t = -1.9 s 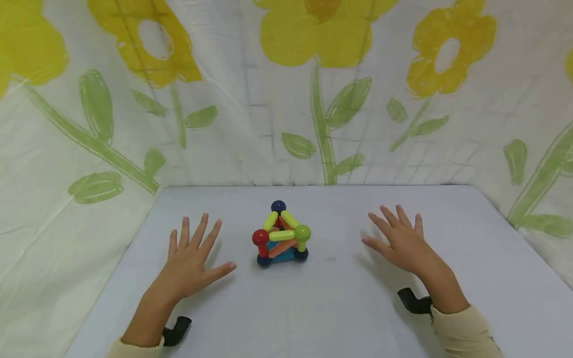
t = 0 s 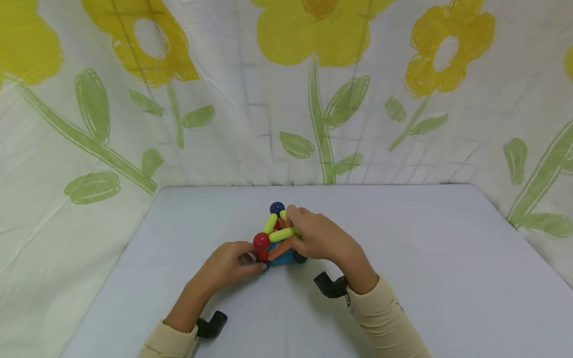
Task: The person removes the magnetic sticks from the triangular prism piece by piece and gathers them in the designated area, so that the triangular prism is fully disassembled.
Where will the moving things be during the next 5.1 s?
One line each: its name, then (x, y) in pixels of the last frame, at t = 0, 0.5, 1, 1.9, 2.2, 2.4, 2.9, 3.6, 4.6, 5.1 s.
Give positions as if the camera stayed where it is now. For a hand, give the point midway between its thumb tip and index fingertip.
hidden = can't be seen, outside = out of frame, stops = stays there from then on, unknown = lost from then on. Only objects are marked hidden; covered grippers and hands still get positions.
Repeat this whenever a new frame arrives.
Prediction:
magnetic stick-and-ball prism: (277, 245) (278, 244) (269, 248) (259, 251) stops
green magnetic ball: (303, 227) (308, 218) (319, 198) (312, 220) stops
short yellow-green magnetic stick: (295, 249) (295, 249) (295, 249) (295, 249) (295, 249) (295, 249) (289, 252) (294, 264) (332, 243) (334, 242)
left hand: (259, 265) (259, 265) (250, 267) (240, 271) stops
right hand: (289, 234) (296, 222) (309, 201) (307, 220) (307, 212) (296, 226) (286, 256) (295, 265) (330, 242) (298, 216)

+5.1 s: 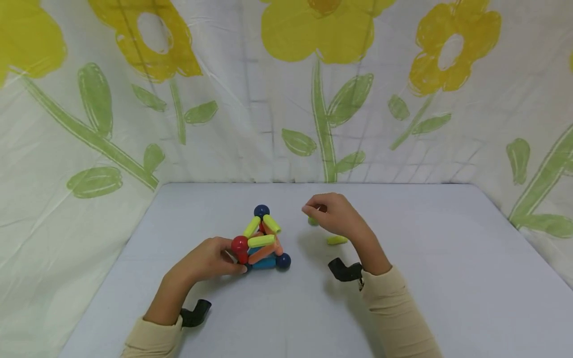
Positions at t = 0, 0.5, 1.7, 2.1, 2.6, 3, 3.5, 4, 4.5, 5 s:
short yellow-green magnetic stick: (271, 224) (272, 224) (334, 253) (338, 250) stops
right hand: (299, 213) (271, 226) (331, 254) (338, 250) (336, 243) (335, 244) stops

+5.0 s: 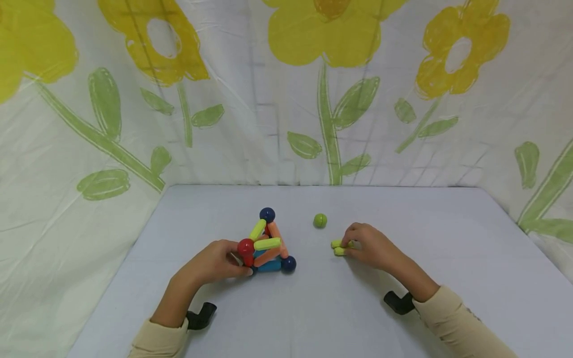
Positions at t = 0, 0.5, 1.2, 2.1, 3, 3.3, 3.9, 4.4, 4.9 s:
short yellow-green magnetic stick: (267, 244) (267, 244) (266, 244) (318, 263) (344, 259) stops
long orange magnetic stick: (268, 256) (268, 256) (268, 256) (268, 256) (268, 256) (268, 256) (268, 256) (273, 288) (314, 289)
right hand: (340, 251) (335, 247) (262, 250) (318, 265) (347, 261) (346, 259) (298, 247) (274, 283) (320, 290)

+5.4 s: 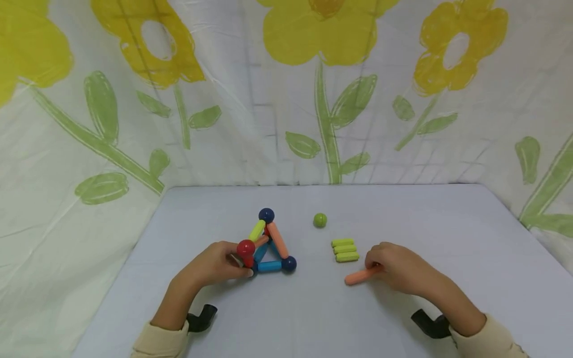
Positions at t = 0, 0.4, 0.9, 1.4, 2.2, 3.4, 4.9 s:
long orange magnetic stick: (361, 276) (378, 251) (375, 243) stops
long orange magnetic stick: (278, 240) (278, 240) (278, 240) (278, 240) (278, 240) (298, 254) (336, 287)
right hand: (368, 277) (383, 253) (379, 243) (374, 240) (285, 239) (294, 253) (341, 289)

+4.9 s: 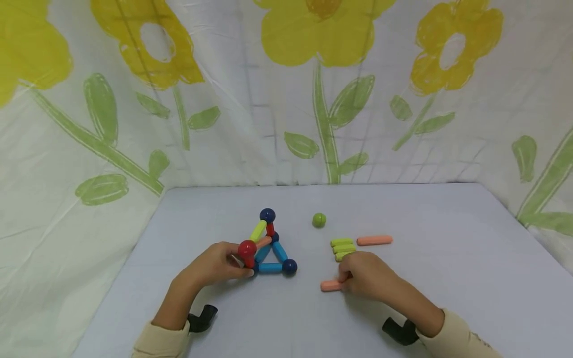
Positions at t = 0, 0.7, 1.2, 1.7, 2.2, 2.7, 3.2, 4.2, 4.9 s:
long orange magnetic stick: (335, 285) (372, 249) (371, 248) (371, 246) (380, 245) stops
dark blue magnetic ball: (267, 216) (267, 216) (267, 216) (267, 216) (267, 216) (268, 214) (281, 205) (338, 212) (336, 219)
right hand: (340, 288) (377, 253) (366, 244) (364, 240) (289, 217) (260, 224) (271, 208) (329, 218) (325, 216)

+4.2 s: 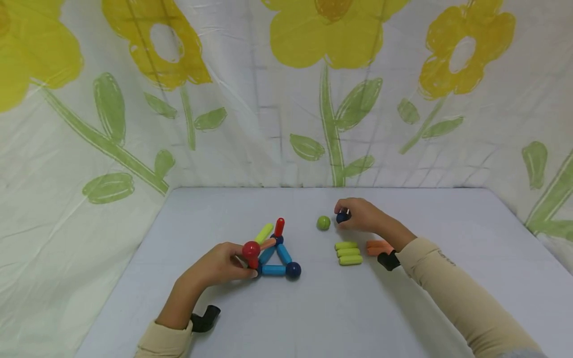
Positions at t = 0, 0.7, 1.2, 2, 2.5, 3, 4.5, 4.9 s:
short yellow-green magnetic stick: (264, 233) (264, 233) (265, 233) (280, 240) (305, 251) (347, 282) hidden (343, 268)
right hand: (334, 221) (330, 219) (272, 231) (276, 246) (301, 253) (345, 282) (310, 250) (276, 234)

